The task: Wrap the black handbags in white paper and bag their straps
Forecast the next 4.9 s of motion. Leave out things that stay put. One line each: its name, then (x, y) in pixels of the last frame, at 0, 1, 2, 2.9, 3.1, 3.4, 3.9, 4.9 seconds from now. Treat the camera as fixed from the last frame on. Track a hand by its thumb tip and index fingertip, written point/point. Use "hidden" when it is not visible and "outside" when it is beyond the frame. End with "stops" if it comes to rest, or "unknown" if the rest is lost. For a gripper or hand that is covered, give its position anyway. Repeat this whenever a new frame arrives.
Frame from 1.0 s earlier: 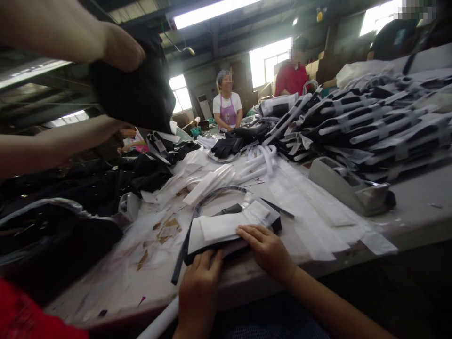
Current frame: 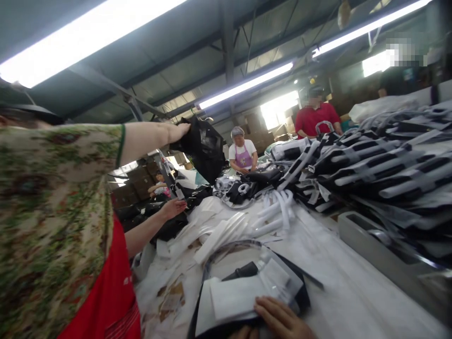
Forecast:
black handbag with white padding: (247, 298) (233, 310) (228, 321) (233, 316) (235, 315) (234, 316) (238, 311) (236, 301)
left hand: (229, 259)/(226, 247) outside/(253, 328) outside outside outside/(266, 332) outside/(258, 337) outside/(275, 328) outside/(267, 328)
right hand: (279, 332)/(252, 307) (265, 304)/(250, 295) (288, 310)/(280, 299) (288, 320)/(294, 320) (290, 320)/(297, 310) (286, 329)/(296, 317) (288, 334)/(294, 322) (290, 285)/(281, 279)

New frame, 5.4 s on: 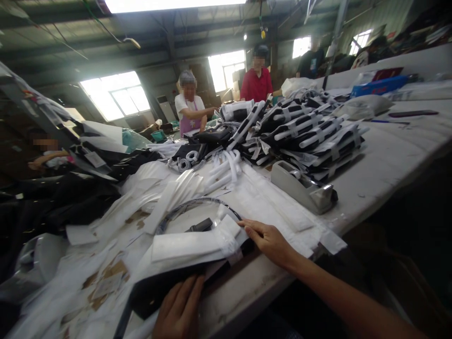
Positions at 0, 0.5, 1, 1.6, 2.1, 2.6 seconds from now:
left hand: (184, 298)/(201, 280) (198, 289)/(212, 270) (216, 260)/(218, 238) (212, 264)/(215, 244) stops
right hand: (245, 227)/(237, 222) (246, 228)/(239, 220) (247, 249)/(238, 242) (238, 252)/(235, 243) (243, 247)/(241, 247) (253, 232)/(248, 230)

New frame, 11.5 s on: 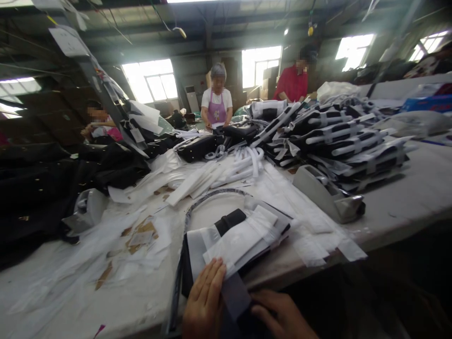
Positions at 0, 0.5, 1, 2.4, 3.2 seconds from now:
left hand: (221, 288)/(224, 268) (212, 279)/(226, 262) (205, 277)/(224, 259) (208, 267)/(219, 253) (210, 285)/(223, 269)
right hand: (251, 312)/(245, 309) (232, 330)/outside (255, 308)/(248, 300) (224, 261)/(220, 257) (248, 302)/(228, 302)

